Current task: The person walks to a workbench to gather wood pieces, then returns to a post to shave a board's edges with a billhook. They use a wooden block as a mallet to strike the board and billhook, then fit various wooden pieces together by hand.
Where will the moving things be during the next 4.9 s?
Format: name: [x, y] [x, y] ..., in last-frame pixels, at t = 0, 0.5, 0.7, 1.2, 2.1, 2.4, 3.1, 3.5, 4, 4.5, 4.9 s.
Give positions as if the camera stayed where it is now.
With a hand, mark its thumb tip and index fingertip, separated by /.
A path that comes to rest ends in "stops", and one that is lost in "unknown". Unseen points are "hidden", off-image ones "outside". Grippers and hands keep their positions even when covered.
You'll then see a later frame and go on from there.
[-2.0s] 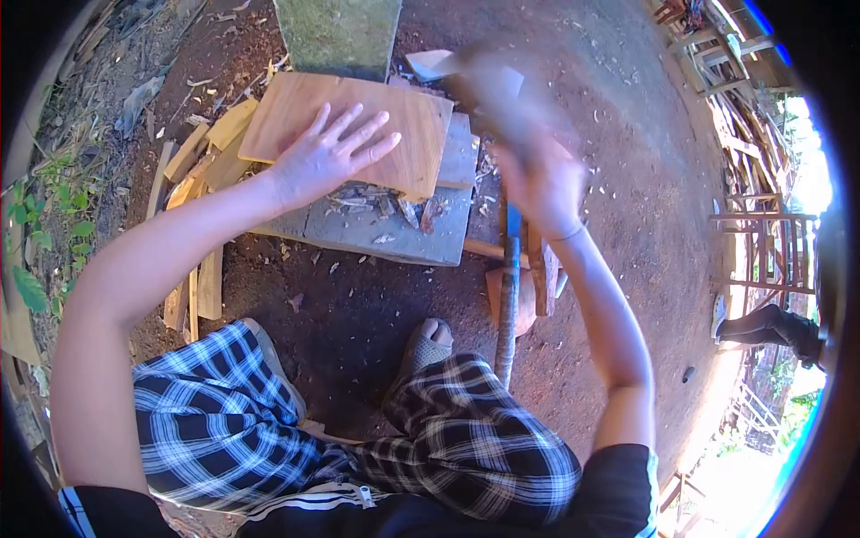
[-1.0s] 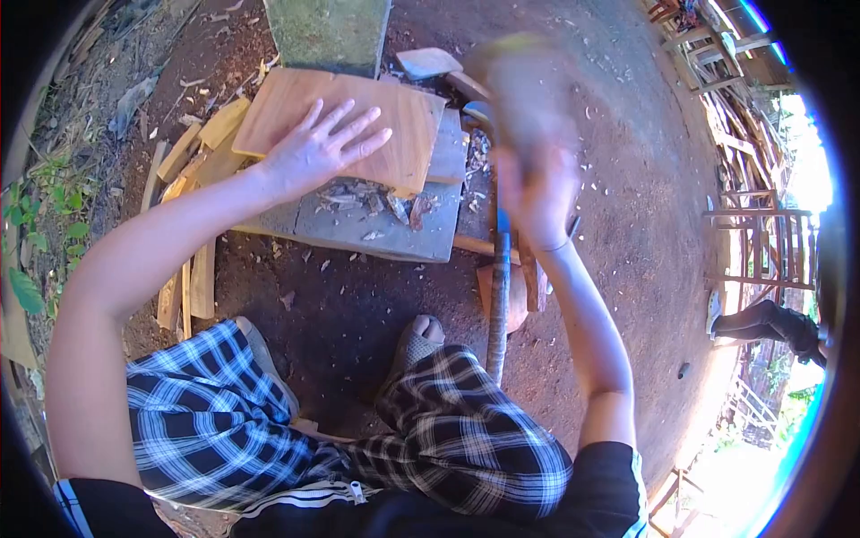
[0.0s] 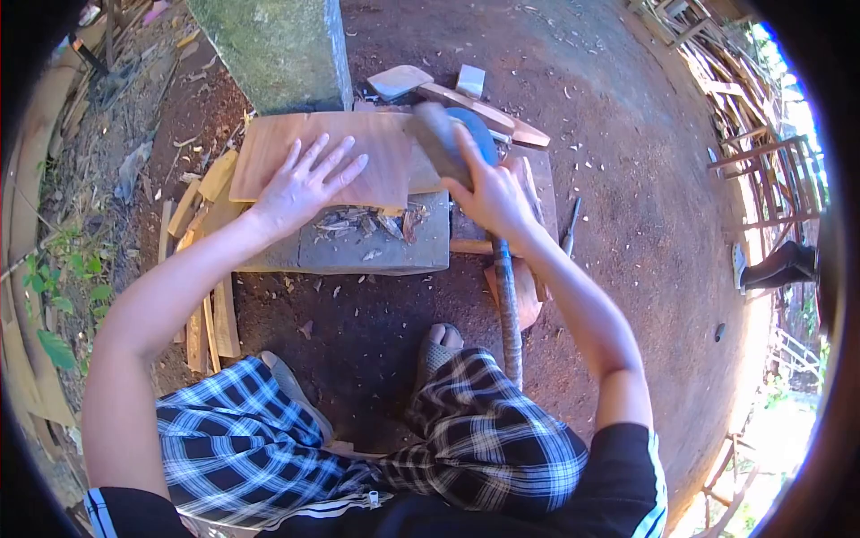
reddish-brown wooden board: [322, 159] [325, 161] [325, 161] [318, 161] [326, 162] [348, 156] [334, 154] [339, 167] stops
dark wooden mallet block: [441, 145] [462, 99] [475, 122] [426, 147] [483, 115] [480, 179] [491, 182] [460, 155] [463, 103] [526, 90] [442, 145]
dark plank with square hole: [422, 172] [422, 172] [422, 172] [422, 172] [422, 172] [399, 177] [400, 166] stops
left hand: [318, 184]/[362, 156] [320, 186]/[364, 156] [320, 186]/[363, 156] [327, 182]/[362, 154] [327, 190]/[366, 154] [358, 176]/[366, 127] [348, 166]/[360, 125] [363, 175]/[365, 130] [367, 170]/[368, 129] stops
right hand: [454, 184]/[460, 134] [465, 145]/[488, 97] [470, 137]/[456, 137] [454, 166]/[473, 140] [475, 135]/[496, 126] [482, 190]/[488, 185] [484, 205]/[504, 184] [458, 183]/[484, 153] [474, 139]/[501, 108] [503, 128]/[566, 93] [466, 163]/[482, 121]

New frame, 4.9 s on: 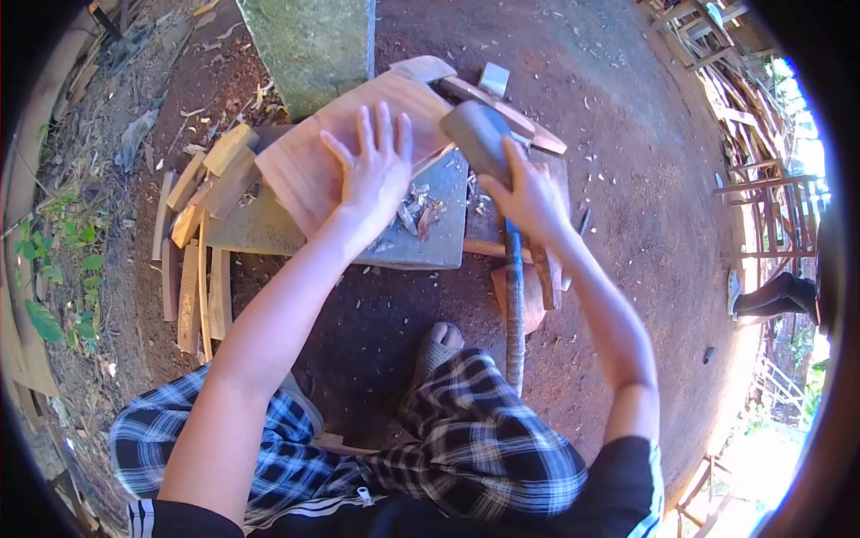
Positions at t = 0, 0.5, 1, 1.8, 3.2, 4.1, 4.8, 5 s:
reddish-brown wooden board: [356, 152] [360, 153] [357, 152] [403, 114] [323, 107] [382, 143] stops
dark wooden mallet block: [481, 144] [537, 87] [488, 141] [470, 208] [479, 220] stops
left hand: [391, 156]/[399, 118] [389, 156]/[397, 112] [390, 158]/[400, 111] [369, 135]/[433, 86] [282, 152]/[337, 98] [386, 145]/[451, 119] [326, 106]/[308, 113] [320, 100]/[301, 109]
right hand: [495, 164]/[517, 123] [507, 140]/[543, 100] [499, 165]/[522, 134] [473, 247]/[504, 204] [324, 195]/[333, 156] [409, 261]/[399, 232] [392, 199]/[386, 184] [404, 152]/[391, 149]

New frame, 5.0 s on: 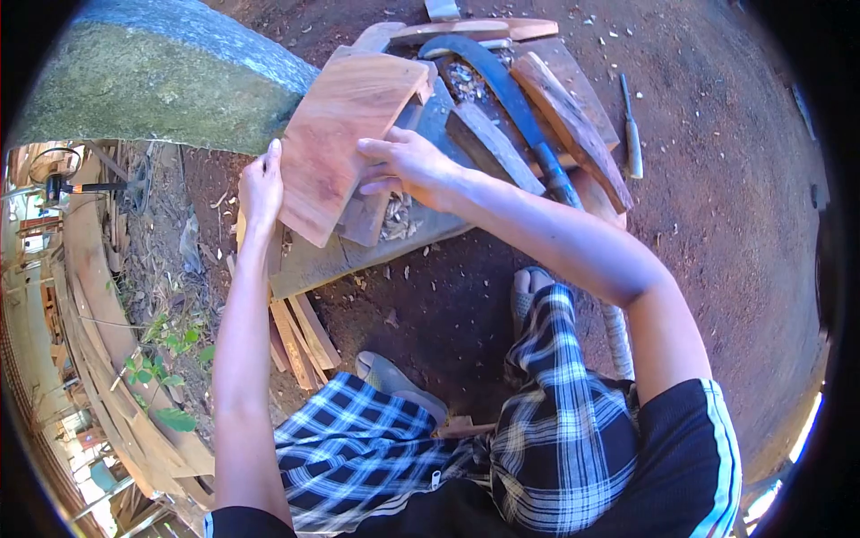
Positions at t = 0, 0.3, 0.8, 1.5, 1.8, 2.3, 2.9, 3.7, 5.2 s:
reddish-brown wooden board: [347, 137] [347, 138] [340, 136] [331, 128] [334, 136] [329, 138] [323, 141] [330, 144] [335, 142]
dark wooden mallet block: [494, 151] [494, 151] [494, 151] [482, 143] [483, 144] [438, 80] [418, 68] [353, 2] [429, 48]
left hand: [276, 143]/[274, 157] [281, 149]/[288, 169] [284, 154]/[275, 149] [368, 160]/[352, 94] [360, 150]/[349, 97] unknown
right hand: [355, 142]/[353, 143] [359, 142]/[355, 144] [357, 143]/[356, 144] [480, 168]/[496, 114] [490, 185]/[501, 119] [444, 106]/[443, 48] [434, 91]/[436, 45] [370, 42]/outside [461, 70]/[429, 10]

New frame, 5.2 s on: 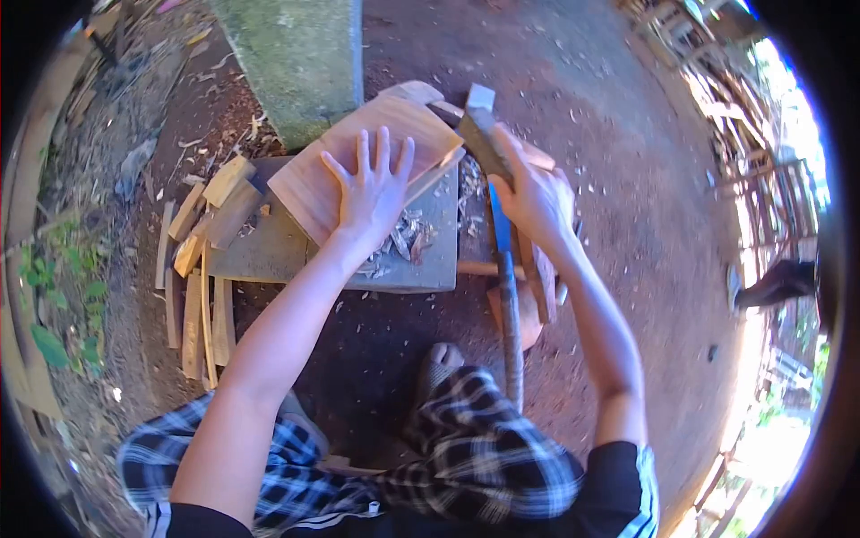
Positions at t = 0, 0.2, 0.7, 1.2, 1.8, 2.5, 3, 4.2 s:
dark wooden mallet block: [489, 148] [583, 112] [481, 204] [484, 218] stops
left hand: [386, 175]/[404, 133] [390, 180]/[408, 140] [408, 189]/[410, 137] [343, 140]/[317, 148] [344, 133]/[320, 140] [349, 137]/[326, 130] [283, 145]/[274, 141] [303, 154]/[280, 128]
right hand: [499, 177]/[512, 125] [540, 149]/[605, 109] [470, 249]/[494, 205] [357, 250]/[365, 220] [409, 214]/[437, 191] [437, 187]/[447, 175] [431, 174]/[441, 155] [419, 217]/[443, 193]

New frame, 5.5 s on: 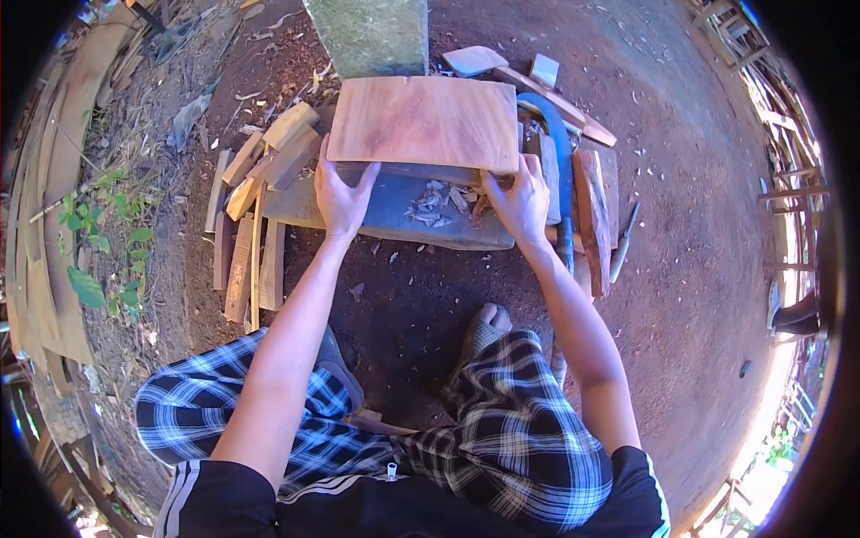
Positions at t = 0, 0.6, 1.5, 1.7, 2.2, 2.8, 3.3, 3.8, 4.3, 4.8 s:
long-handled billhook: [564, 231] [564, 231] [564, 231] [565, 231] [589, 229] [544, 214] [530, 213] [546, 207] [536, 208] [542, 218]
dark plank with square hole: [423, 172] [441, 175] [470, 176] stops
left hand: [375, 163]/[332, 134] [363, 148]/[349, 137] [343, 186]/[315, 166] [371, 207]/[369, 205] [434, 172]/[460, 128] [430, 155]/[453, 131] stops
right hand: [485, 176]/[507, 154] [484, 179]/[510, 152] [560, 215]/[578, 190] [559, 251]/[582, 223] [581, 228]/[578, 236] [542, 232]/[553, 185] [535, 244]/[540, 201] [547, 233]/[557, 183] [543, 239]/[550, 192] [543, 232]/[562, 189]

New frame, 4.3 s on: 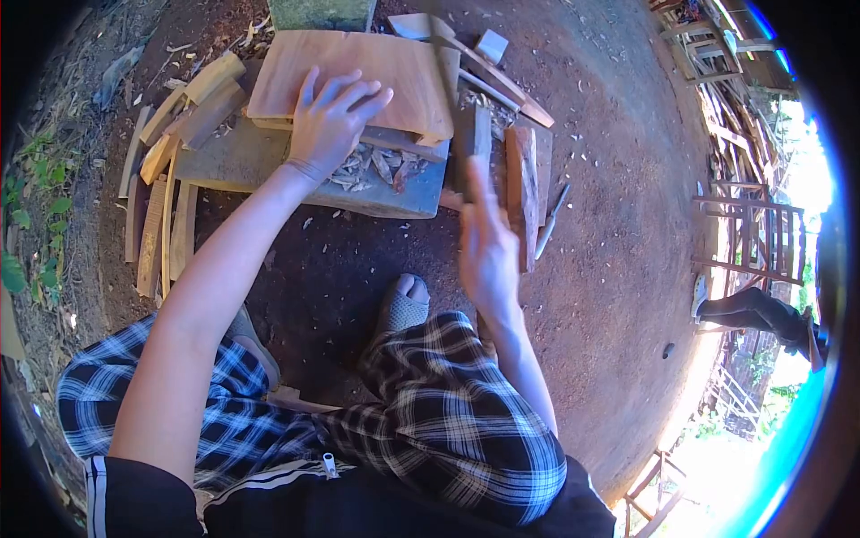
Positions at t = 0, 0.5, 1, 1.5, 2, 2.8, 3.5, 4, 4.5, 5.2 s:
reddish-brown wooden board: [352, 83] [355, 83] [360, 83] [360, 82] [361, 81] [363, 78] [367, 71] [369, 72] stops
long-handled billhook: [466, 178] [472, 189] [493, 183] [487, 187] [504, 164] [517, 119] [522, 127] [509, 138] [548, 176] [538, 195]
left hand: [357, 115]/[389, 94] [358, 113]/[391, 91] [360, 112]/[394, 92] [361, 112]/[394, 91] [387, 121]/[431, 104] [392, 115]/[430, 102] [387, 111]/[428, 98] [386, 112]/[429, 98] [426, 105]/[440, 80] [470, 50]/[470, 39]
right hand: [472, 210]/[484, 162] [472, 203]/[497, 161] [500, 200]/[518, 151] [484, 207]/[511, 161] [506, 173]/[532, 135] [518, 137]/[522, 98] [520, 133]/[528, 98] [512, 148]/[521, 114] [548, 180]/[556, 159] [536, 205]/[548, 182]

